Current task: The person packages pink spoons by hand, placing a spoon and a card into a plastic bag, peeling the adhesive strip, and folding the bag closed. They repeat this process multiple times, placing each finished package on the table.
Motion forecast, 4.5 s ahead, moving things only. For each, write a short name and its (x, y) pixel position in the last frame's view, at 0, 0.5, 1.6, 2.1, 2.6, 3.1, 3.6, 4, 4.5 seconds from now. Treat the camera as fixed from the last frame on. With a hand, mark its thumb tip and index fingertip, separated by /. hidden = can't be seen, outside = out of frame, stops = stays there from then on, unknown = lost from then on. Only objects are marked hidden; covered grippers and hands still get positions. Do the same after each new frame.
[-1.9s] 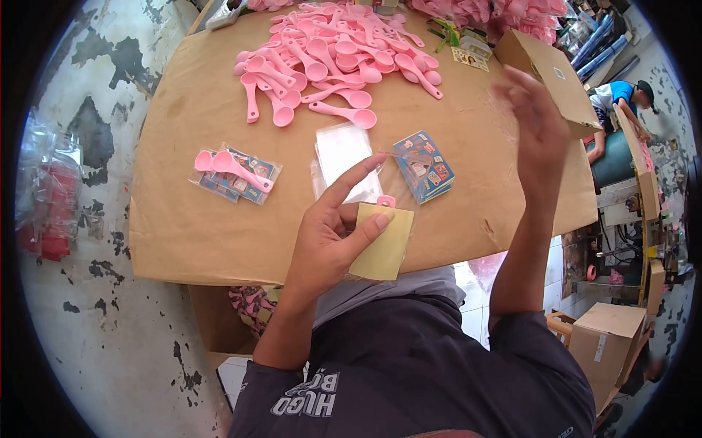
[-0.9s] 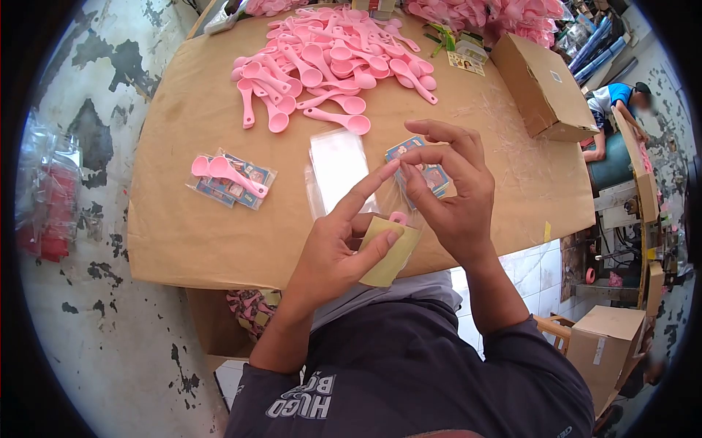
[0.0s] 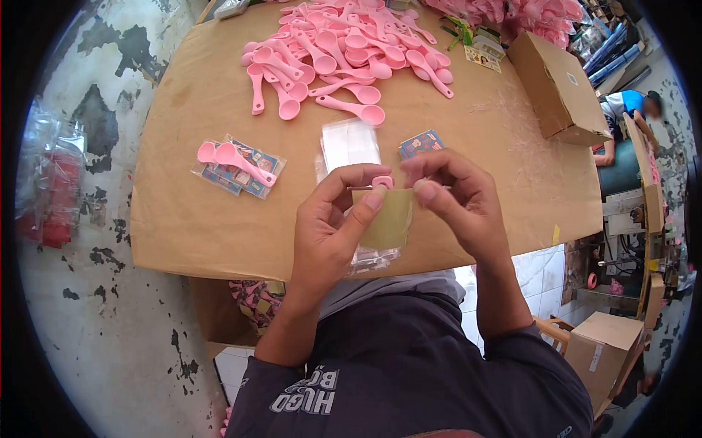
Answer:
clear packet with pink spoon and card: (385, 215) (387, 210) (396, 236) (220, 159) stops
clear plastic bag: hidden hidden hidden (351, 201) (354, 195) (339, 191) (334, 184) (240, 181) (287, 173)
blue printed card with yellow back: (422, 149) (422, 149) (422, 149) (422, 149) (422, 149) (422, 149) (422, 149) (422, 149) (440, 157)
left hand: (378, 191)/(383, 170) (374, 184)/(383, 166) (382, 276)/(390, 245) (225, 243)/(230, 204) (300, 214)/(309, 196) (343, 198)/(351, 197) (341, 200)/(339, 199) (242, 183)/(242, 178) (281, 180)/(283, 163)
right hand: (424, 175)/(417, 163) (416, 184)/(410, 173) (417, 270)/(441, 209) (367, 225)/(374, 207) (371, 210)/(379, 201) (378, 202)/(382, 196) (369, 226)/(366, 210) (371, 220)/(373, 204) (449, 158)/(457, 165)

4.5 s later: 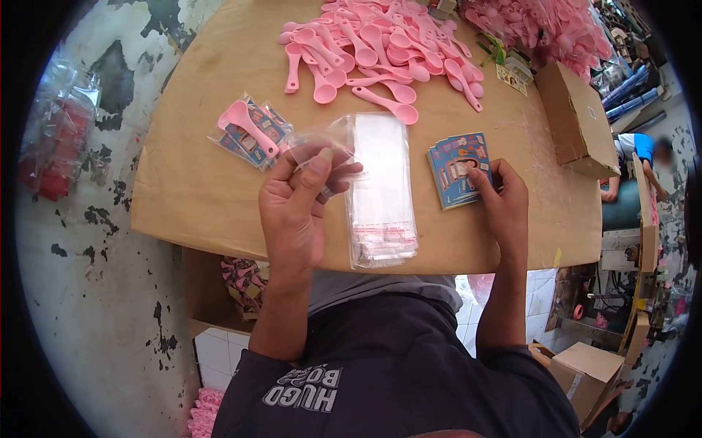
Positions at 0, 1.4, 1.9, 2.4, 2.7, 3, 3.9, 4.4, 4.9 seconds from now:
clear plastic bag: (324, 153) (383, 159) (380, 154) (379, 205) (366, 209) (314, 209) (271, 231) (322, 243) (276, 219)
blue printed card with yellow back: (464, 165) (404, 172) (394, 166) (379, 207) (362, 207) (310, 205) (265, 225) (313, 236) (269, 213)
pink plastic spoon: (462, 83) (462, 83) (462, 83) (462, 83) (462, 83) (462, 83) (462, 83) (458, 91) (485, 119)
left hand: (318, 159)/(320, 143) (393, 173)/(388, 145) (411, 188)/(397, 138) (375, 177)/(356, 108) (372, 181)/(390, 143) (291, 167)/(313, 144) (241, 194)/(262, 166) (294, 204)/(319, 173) (216, 195)/(252, 150)
right hand: (473, 167)/(479, 176) (436, 184)/(434, 177) (432, 180)/(424, 164) (408, 219)/(416, 215) (403, 229)/(424, 220) (412, 272)/(424, 268) (475, 94)/(483, 83) (468, 105)/(471, 95) (492, 139)/(495, 132)

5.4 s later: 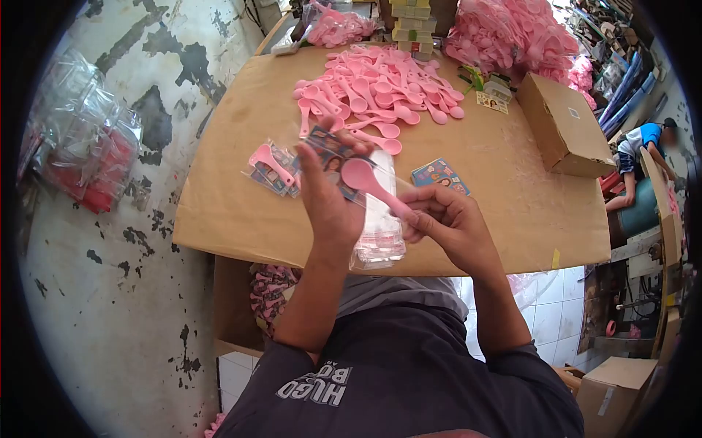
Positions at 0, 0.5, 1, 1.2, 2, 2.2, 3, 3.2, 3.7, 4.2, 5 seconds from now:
clear plastic bag: (343, 170) (383, 169) (379, 167) (390, 178) (405, 190) (412, 195) (416, 211) (418, 208) (420, 210) (420, 202) (417, 215)
blue printed card with yellow back: (338, 163) (382, 166) (373, 160) (386, 171) (405, 196) (410, 201) (415, 217) (416, 214) (418, 216) (417, 208) (415, 221)
pink plastic spoon: (375, 187) (377, 153) (372, 149) (380, 156) (410, 166) (422, 172) (428, 190) hidden hidden hidden (425, 192)
left hand: (290, 144)/(328, 115) (370, 136)/(392, 122) (375, 134)/(390, 123) (374, 137)/(406, 131) (409, 174)/(409, 149) (415, 183)/(410, 148) (425, 197)/(419, 157) (427, 197)/(423, 154) (426, 207)/(425, 162) (423, 195)/(417, 158) (422, 202)/(420, 166)
right hand: (410, 210)/(404, 197) (398, 194)/(419, 172) (416, 212)/(416, 195) (437, 184)/(429, 161) (431, 177)/(449, 142) (441, 164)/(451, 140) (460, 164)/(462, 147) (439, 169)/(443, 153) (450, 163)/(452, 151) (461, 167)/(460, 149) (470, 163)/(475, 148)

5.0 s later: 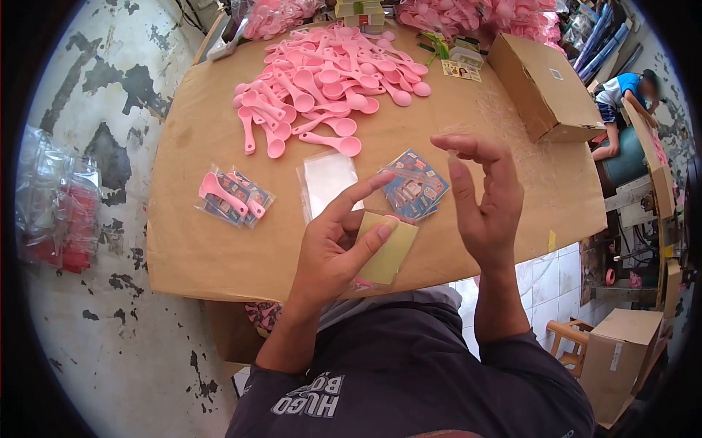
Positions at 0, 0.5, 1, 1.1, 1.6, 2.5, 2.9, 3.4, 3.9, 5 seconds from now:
clear plastic bag: (387, 241) (393, 243) (396, 247) (392, 241) (397, 235) (384, 232) (390, 229) (386, 239) (378, 250) (370, 242)
blue printed card with yellow back: (386, 249) (392, 250) (396, 250) (392, 244) (395, 240) (384, 234) (390, 230) (386, 240) (378, 252) (370, 244)
pink plastic spoon: (392, 220) (401, 222) (406, 225) (397, 216) (392, 212) (383, 205) (390, 200) (381, 213) (370, 220) hidden
left hand: (391, 226)/(383, 177) (398, 227)/(388, 172) (403, 233)/(398, 186) (398, 224)/(395, 187) (399, 218)/(404, 193) (388, 212)/(384, 185) (388, 208)/(386, 186) (357, 220)/(361, 204) (347, 228)/(343, 202) (357, 242)/(342, 193)
right hand: (446, 168)/(450, 150) (416, 180)/(418, 164) (483, 150)/(487, 145) (522, 146)/(524, 144) (429, 179)/(432, 156) (523, 131)/(528, 109) (418, 200)/(409, 190) (412, 206)/(404, 197) (400, 217)/(390, 204) (385, 232)/(386, 203)

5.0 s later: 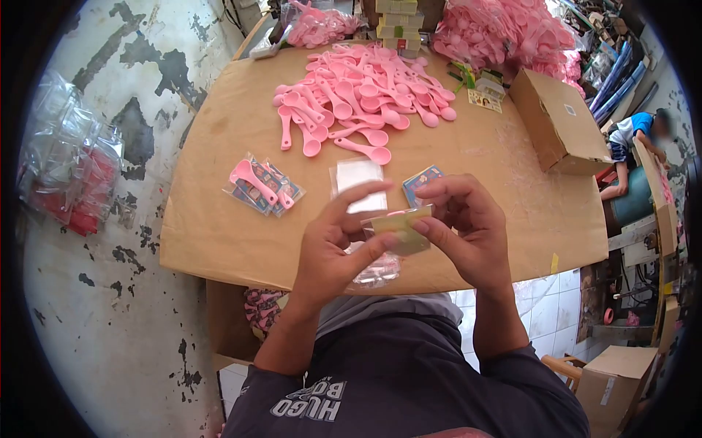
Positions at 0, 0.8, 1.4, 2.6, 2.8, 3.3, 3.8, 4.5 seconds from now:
clear plastic bag: (400, 230) (232, 198) (243, 190) (244, 189) (246, 186) (246, 188) (243, 191) (242, 193)
blue printed card with yellow back: (400, 232) (231, 202) (242, 193) (244, 191) (247, 188) (248, 190) (244, 193) (244, 196)
clear plastic bag: hidden (359, 223) (359, 223) (363, 219) (359, 222) (362, 237) stops
left hand: (390, 229)/(380, 186) (240, 198)/(232, 184) (264, 206)/(258, 192) (255, 201)/(236, 173) (257, 199)/(237, 171) (252, 198)/(231, 174) (244, 198)/(222, 176) (237, 198)/(215, 179)
right hand: (415, 222)/(419, 197) (518, 152)/(524, 142) (380, 246)/(379, 225) (380, 239)/(381, 231) (375, 248)/(376, 238) (377, 258)/(377, 247) (379, 269)/(378, 256) (374, 254)/(374, 245)

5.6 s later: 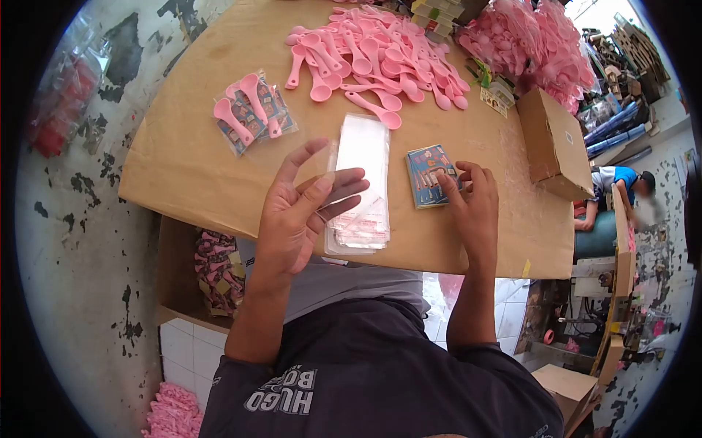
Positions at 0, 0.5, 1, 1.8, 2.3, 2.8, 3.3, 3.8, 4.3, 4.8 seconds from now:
clear plastic bag: (327, 192) (299, 166) (306, 174) (330, 182) (311, 170) (322, 166) (344, 174) (349, 187) (294, 184) (269, 189)
blue printed card with yellow back: (433, 173) (461, 162) (385, 182) (372, 187) (357, 178) (354, 172) (354, 181) (349, 184) (292, 177) (264, 182)
left hand: (326, 172)/(335, 147) (316, 153)/(328, 141) (324, 149)/(330, 129) (352, 158)/(357, 141) (333, 154)/(344, 137) (328, 156)/(336, 136) (341, 156)/(326, 111) (351, 160)/(357, 123) (287, 144)/(301, 128) (250, 156)/(266, 139)
right hand: (444, 173)/(459, 167) (458, 167)/(456, 168) (398, 192)/(396, 183) (399, 191)/(402, 184) (393, 183)/(399, 176) (388, 178)/(394, 171) (378, 185)/(373, 176) (369, 195)/(377, 193) (358, 226)/(353, 216) (443, 67)/(449, 56)

